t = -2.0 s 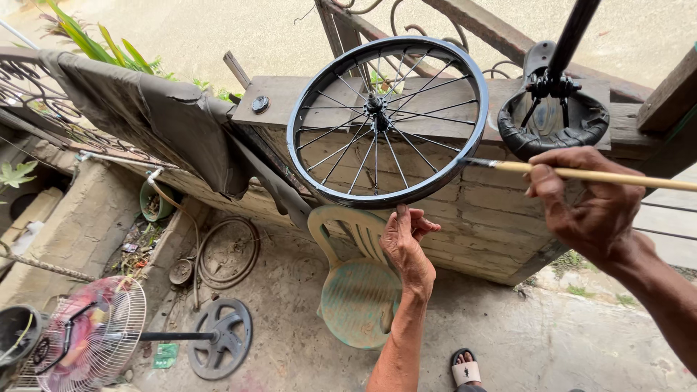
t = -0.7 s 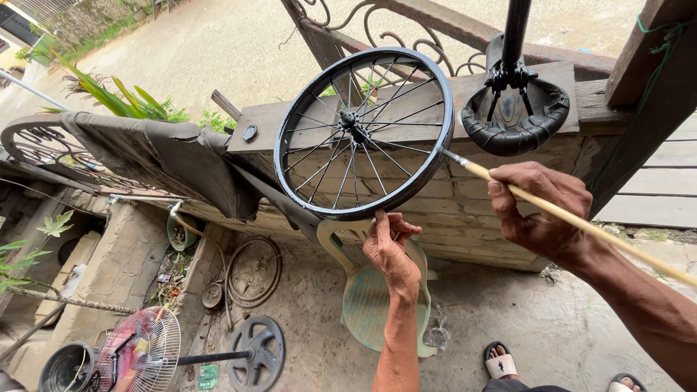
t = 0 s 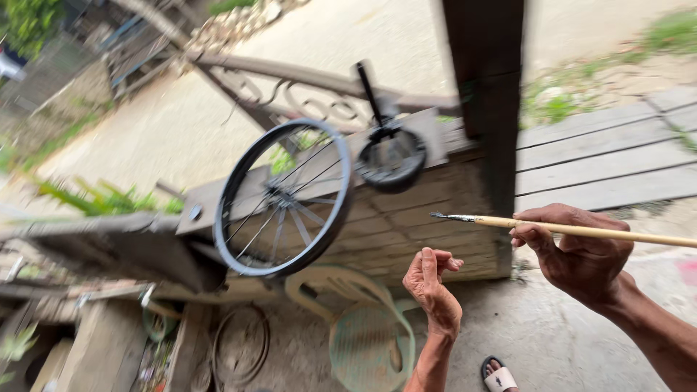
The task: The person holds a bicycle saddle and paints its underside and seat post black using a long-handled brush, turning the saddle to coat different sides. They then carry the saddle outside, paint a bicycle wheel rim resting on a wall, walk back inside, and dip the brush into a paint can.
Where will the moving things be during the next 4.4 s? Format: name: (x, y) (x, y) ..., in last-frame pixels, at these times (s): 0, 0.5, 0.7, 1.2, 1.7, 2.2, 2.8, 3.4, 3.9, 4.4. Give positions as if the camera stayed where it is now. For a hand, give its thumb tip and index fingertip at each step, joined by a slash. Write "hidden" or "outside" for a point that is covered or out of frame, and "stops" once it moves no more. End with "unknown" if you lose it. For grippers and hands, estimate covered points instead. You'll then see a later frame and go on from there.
long wooden-handled paintbrush: (572, 230) outside hidden hidden hidden hidden hidden hidden hidden hidden
left hand: (426, 252)/(449, 258) outside outside unknown
right hand: (521, 224)/(524, 223) outside unknown

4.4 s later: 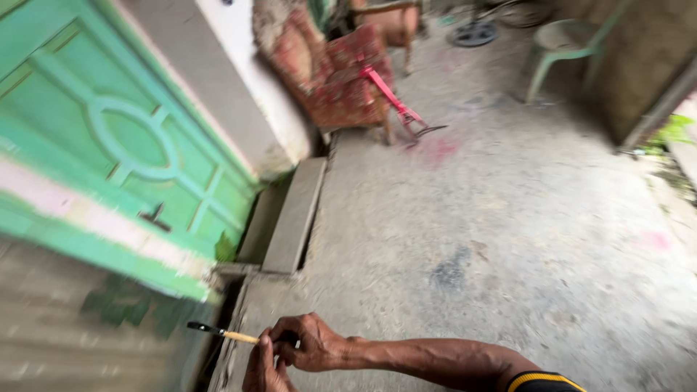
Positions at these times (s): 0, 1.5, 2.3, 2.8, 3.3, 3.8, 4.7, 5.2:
long wooden-handled paintbrush: (265, 341) (429, 126) (499, 24) outside outside outside outside outside
left hand: (259, 334)/(275, 329) (423, 119)/(430, 126) (501, 13)/(501, 24) outside outside outside outside outside
right hand: (278, 346)/(274, 340) (431, 121)/(430, 128) (522, 25)/(526, 28) outside outside outside outside outside

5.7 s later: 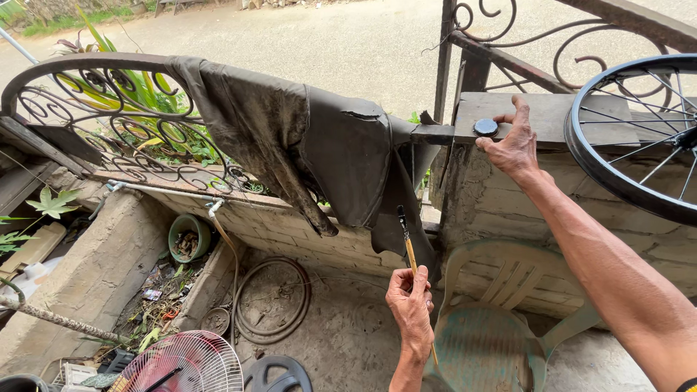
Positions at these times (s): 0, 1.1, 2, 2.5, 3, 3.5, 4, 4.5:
long wooden-handled paintbrush: (418, 285) (535, 315) outside outside hidden hidden hidden hidden
small round paint can lid: (486, 127) (600, 304) outside hidden hidden hidden hidden hidden
left hand: (421, 267)/(420, 277) (546, 283)/(562, 295) outside outside unknown
right hand: (470, 135)/(513, 77) (588, 327)/(649, 267) unknown

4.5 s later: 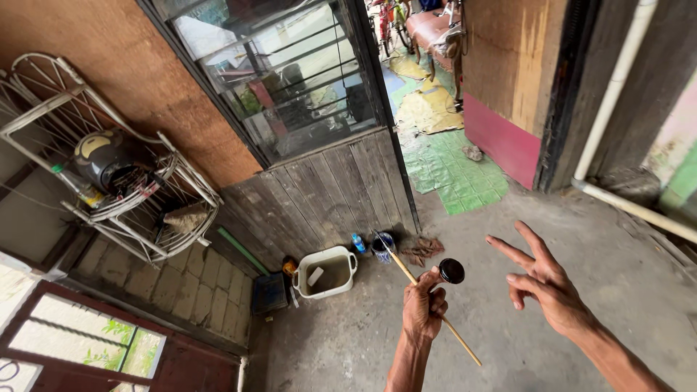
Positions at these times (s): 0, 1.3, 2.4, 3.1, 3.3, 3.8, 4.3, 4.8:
long wooden-handled paintbrush: (427, 297) (438, 144) (419, 108) (398, 103) (395, 103) (380, 134) (401, 137) (406, 132)
small round paint can lid: (451, 271) (454, 132) (428, 95) (396, 90) (392, 90) (376, 102) (360, 125) (362, 134)
left hand: (433, 271)/(431, 283) (446, 129)/(449, 134) (421, 97)/(424, 98) (388, 97)/(391, 97) (385, 99)/(387, 100) (379, 128)/(383, 130) (393, 135)/(400, 136) (396, 131)/(402, 132)
right hand: (513, 276)/(518, 222) (395, 70)/(396, 40) (404, 118)/(391, 116) (405, 80)/(403, 85) (398, 79)/(396, 84) (376, 99)/(379, 103) (363, 125)/(362, 126) (368, 134)/(366, 135)

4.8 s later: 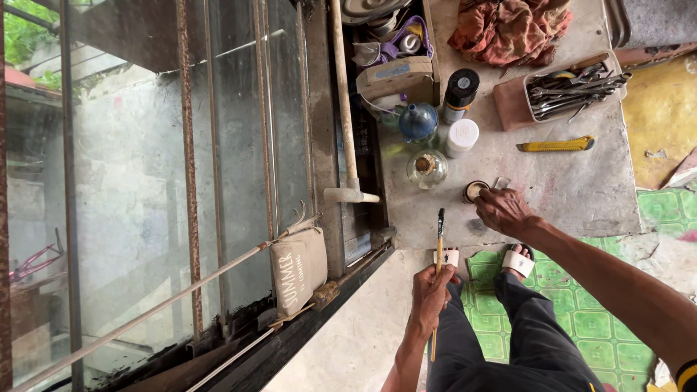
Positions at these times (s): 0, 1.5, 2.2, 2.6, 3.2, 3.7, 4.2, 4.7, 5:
long wooden-handled paintbrush: (438, 284) (449, 273) (450, 232) (460, 203) (462, 190) (479, 169) (563, 164) outside outside
left hand: (450, 265)/(456, 275) (465, 255)/(468, 261) (465, 222)/(466, 232) (476, 193)/(474, 200) (480, 183)/(477, 190) (488, 152)/(498, 161) (575, 126)/(587, 124) (683, 117)/(693, 118) outside
right hand: (469, 204)/(469, 198) (467, 201)/(460, 178) (465, 199)/(456, 180) (465, 202)/(454, 182) (460, 191)/(453, 169) (552, 128)/(538, 156) (560, 179)/(592, 133) (691, 163)/outside outside

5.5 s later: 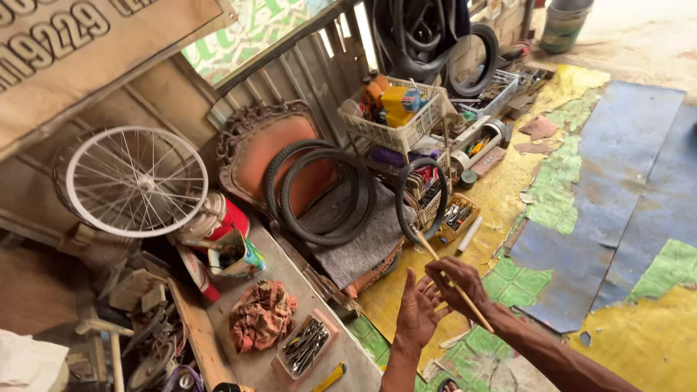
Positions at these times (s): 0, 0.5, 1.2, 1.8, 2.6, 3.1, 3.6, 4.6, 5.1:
long wooden-handled paintbrush: (452, 280) (430, 259) (448, 228) (400, 228) (333, 242) (339, 212) (343, 214) (354, 192) (361, 201)
left hand: (407, 273)/(437, 270) (389, 265)/(420, 264) (414, 259)/(434, 258) (372, 266)/(389, 259) (326, 282)/(341, 274) (339, 247)/(350, 252) (330, 257)/(344, 257) (329, 195)/(351, 197) (343, 188)/(354, 196)
right hand: (426, 271)/(427, 265) (410, 261)/(415, 255) (430, 229)/(421, 219) (377, 232)/(367, 228) (321, 254)/(321, 246) (318, 210)/(311, 220) (328, 226)/(322, 224) (344, 196)/(341, 186) (353, 201)/(351, 194)

